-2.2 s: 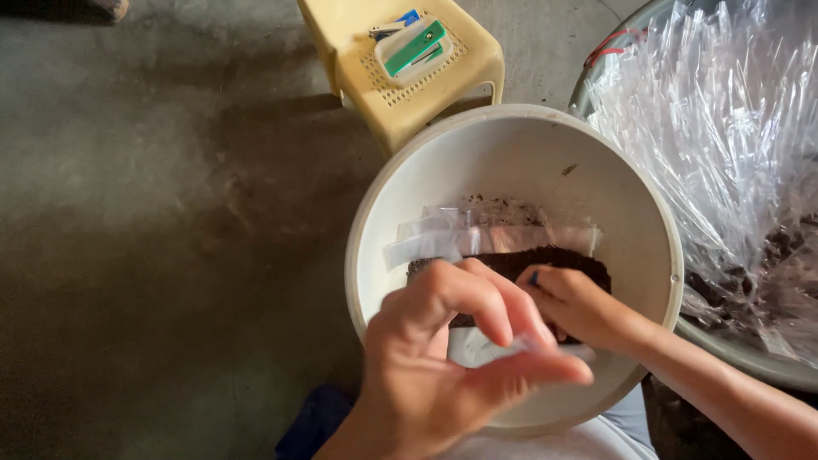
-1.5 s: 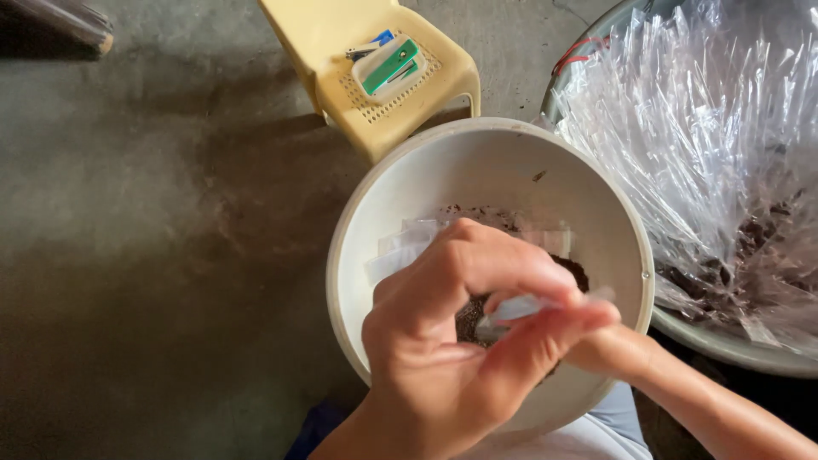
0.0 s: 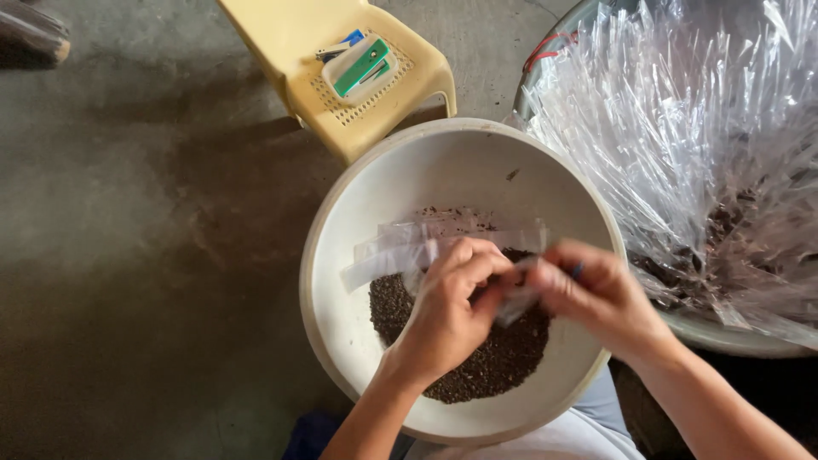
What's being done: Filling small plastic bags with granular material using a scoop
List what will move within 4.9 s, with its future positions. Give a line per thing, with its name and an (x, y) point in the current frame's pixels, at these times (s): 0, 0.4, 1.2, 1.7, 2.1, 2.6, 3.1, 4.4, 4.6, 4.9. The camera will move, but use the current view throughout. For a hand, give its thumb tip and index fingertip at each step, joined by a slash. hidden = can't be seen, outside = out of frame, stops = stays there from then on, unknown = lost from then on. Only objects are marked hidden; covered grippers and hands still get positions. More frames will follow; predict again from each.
small blue plastic scoop: (575, 270) (645, 291) (563, 283) (519, 279) (637, 248) (598, 258) (569, 266) (733, 236) (754, 251) (544, 282)
narrow clear plastic bag: (519, 294) (532, 210) hidden hidden hidden hidden hidden hidden hidden hidden
narrow clear plastic bag: hidden hidden hidden (450, 361) (484, 314) (601, 242) (548, 260) (702, 210) hidden hidden
left hand: (502, 281)/(512, 270) (458, 159)/(457, 154) (545, 271)/(551, 252) (516, 373)/(469, 356) (547, 295)/(518, 262) (533, 303)/(538, 322) (510, 291)/(531, 286) (524, 233)/(526, 237) (530, 213)/(527, 216) (526, 226)/(528, 218)
right hand: (538, 276)/(523, 287) (604, 277)/(593, 281) (508, 291)/(489, 261) (510, 265)/(507, 296) (617, 267)/(576, 245) (676, 194)/(679, 192) (557, 259)/(533, 232) (710, 234)/(715, 218) (760, 216)/(722, 219) (562, 263)/(544, 214)

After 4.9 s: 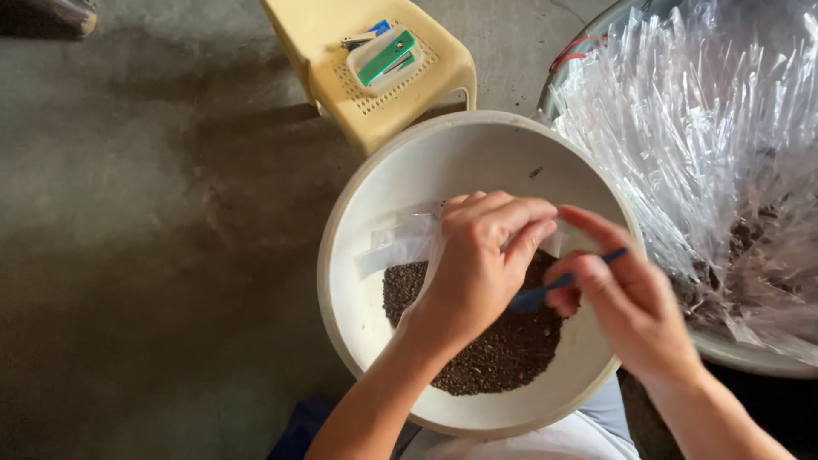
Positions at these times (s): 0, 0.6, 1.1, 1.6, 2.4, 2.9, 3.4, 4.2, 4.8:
small blue plastic scoop: (562, 281) (515, 286) (606, 270) (565, 262) (536, 295) (536, 294) (539, 289) (573, 263) hidden
narrow clear plastic bag: (435, 262) (448, 337) (504, 299) (521, 281) (516, 263) (519, 265) (517, 270) (513, 334) (514, 287)
left hand: (551, 222)/(554, 214) (523, 369)/(473, 349) (582, 297)/(555, 267) (502, 243)/(491, 246) (502, 237)/(499, 231) (532, 256)/(529, 252) (536, 262)/(526, 251) (549, 351)/(516, 337) (595, 305)/(535, 268)
right hand: (584, 262)/(567, 214) (509, 273)/(505, 297) (597, 288)/(575, 285) (539, 277)/(542, 277) (532, 285)/(528, 284) (532, 283)/(533, 286) (537, 284)/(528, 277) (569, 239)/(557, 265) (552, 308)/(548, 282)

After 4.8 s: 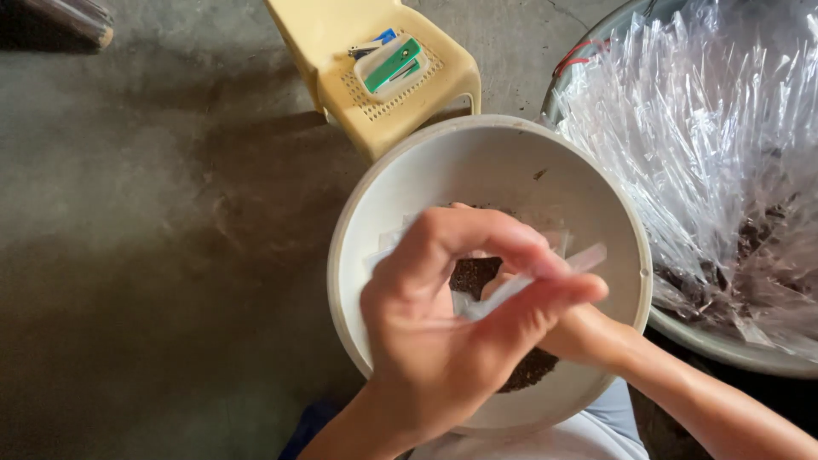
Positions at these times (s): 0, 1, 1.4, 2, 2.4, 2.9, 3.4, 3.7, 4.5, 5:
small blue plastic scoop: hidden (584, 241) (611, 242) (683, 295) (677, 284) (670, 273) (480, 295) (513, 283) (610, 246) (580, 263)
narrow clear plastic bag: (518, 286) (574, 235) (568, 258) (573, 222) (729, 228) hidden hidden hidden hidden hidden
narrow clear plastic bag: hidden hidden hidden hidden hidden (512, 215) (504, 278) (506, 289) (509, 315) (422, 281)
left hand: (592, 297)/(535, 262) (534, 280)/(569, 282) (548, 277)/(545, 262) (512, 168)/(509, 170) (555, 214)/(557, 220) (515, 209)/(525, 197) (541, 274)/(541, 264) (547, 341)/(515, 326) (567, 325)/(541, 294) (536, 260)/(529, 256)
right hand: (556, 308)/(552, 283) (563, 248)/(572, 259) (566, 267)/(554, 264) (632, 283)/(628, 283) (739, 248)/(744, 243) (644, 277)/(649, 263) (509, 269)/(493, 240) (504, 276)/(489, 264) (620, 219)/(602, 237) (588, 249)/(558, 231)

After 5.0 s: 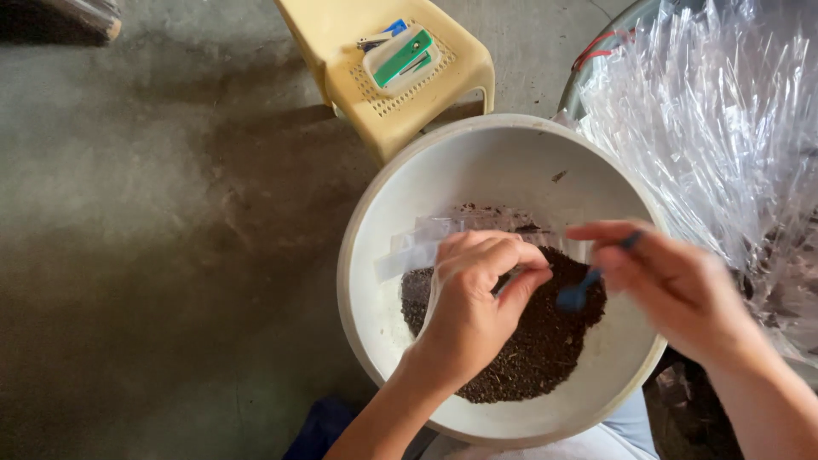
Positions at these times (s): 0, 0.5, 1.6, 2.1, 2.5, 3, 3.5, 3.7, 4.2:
small blue plastic scoop: (597, 272) (558, 265) (630, 274) (638, 293) (644, 311) (655, 339) (598, 240) (597, 252) (604, 314)
narrow clear plastic bag: (428, 291) (526, 268) (496, 315) (529, 305) (522, 275) (540, 261) (553, 262) (565, 265) (502, 220)
left hand: (550, 270)/(543, 267) (550, 276)/(543, 240) (563, 334)/(534, 321) (571, 319)/(557, 287) (579, 278)/(551, 262) (498, 212)/(506, 211) (532, 245)/(554, 241) (564, 285)/(563, 268) (437, 146)/(427, 151)
right hand: (606, 258)/(573, 237) (548, 288)/(538, 277) (649, 243)/(620, 261) (663, 295)/(618, 292) (508, 279)/(482, 270) (733, 316)/(584, 341) (559, 237)/(566, 230) (567, 260)/(560, 253) (568, 304)/(563, 308)

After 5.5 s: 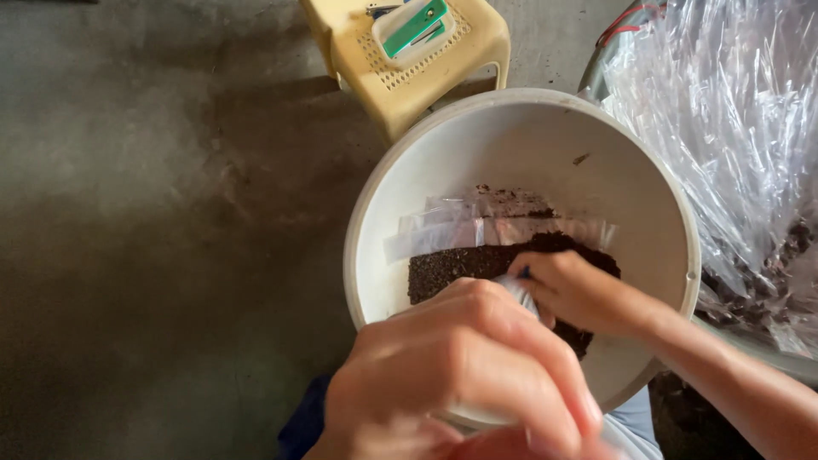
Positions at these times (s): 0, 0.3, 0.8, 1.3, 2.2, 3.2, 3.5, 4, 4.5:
small blue plastic scoop: (525, 272) (599, 260) (625, 293) (660, 336) (635, 270) (772, 257) (708, 237) (595, 260) (518, 271)
narrow clear plastic bag: (518, 295) (505, 339) (554, 306) (542, 246) (571, 290) hidden hidden hidden hidden
narrow clear plastic bag: hidden hidden hidden hidden hidden hidden hidden (461, 240) (422, 263)
left hand: (599, 373)/(554, 357) (566, 348)/(532, 336) (660, 306)/(635, 296) (500, 200)/(512, 189) (566, 268)/(574, 264) (570, 195)/(577, 180) (558, 214)/(572, 220) (581, 200)/(587, 191) (579, 349)/(533, 335)
right hand: (521, 282)/(509, 287) (599, 241)/(579, 262) (580, 314)/(569, 263) (601, 325)/(584, 312) (596, 274)/(583, 300) (807, 228)/(756, 242) (733, 221)/(703, 224) (617, 251)/(615, 193) (510, 280)/(500, 284)

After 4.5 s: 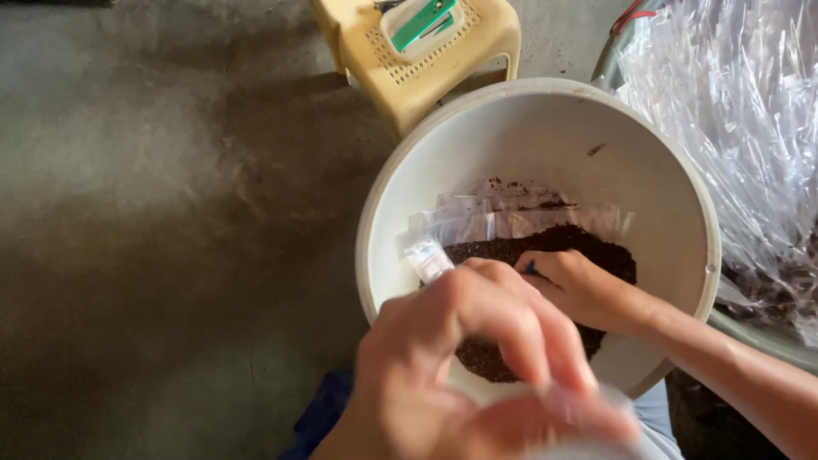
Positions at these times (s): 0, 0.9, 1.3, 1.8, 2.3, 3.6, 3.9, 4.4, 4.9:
small blue plastic scoop: (530, 268) (593, 275) (580, 260) (581, 249) hidden hidden hidden (640, 223) (655, 273)
narrow clear plastic bag: (432, 262) (536, 251) (566, 220) (525, 238) (522, 250) (580, 274) (649, 222) (606, 214) (592, 299)
left hand: (592, 348)/(544, 334) (587, 249)/(576, 238) (579, 251)/(552, 194) (573, 242)/(552, 239) (572, 250)/(571, 239) (665, 292)/(623, 265) (576, 230)/(587, 221) (582, 247)/(603, 258) (573, 249)/(583, 255)
right hand: (522, 277)/(512, 281) (601, 267)/(571, 235) (584, 252)/(567, 252) (555, 264)/(553, 277) (552, 276)/(552, 286) (590, 307)/(600, 222) (761, 216)/(749, 220) (599, 222)/(620, 223) (620, 282)/(607, 311)

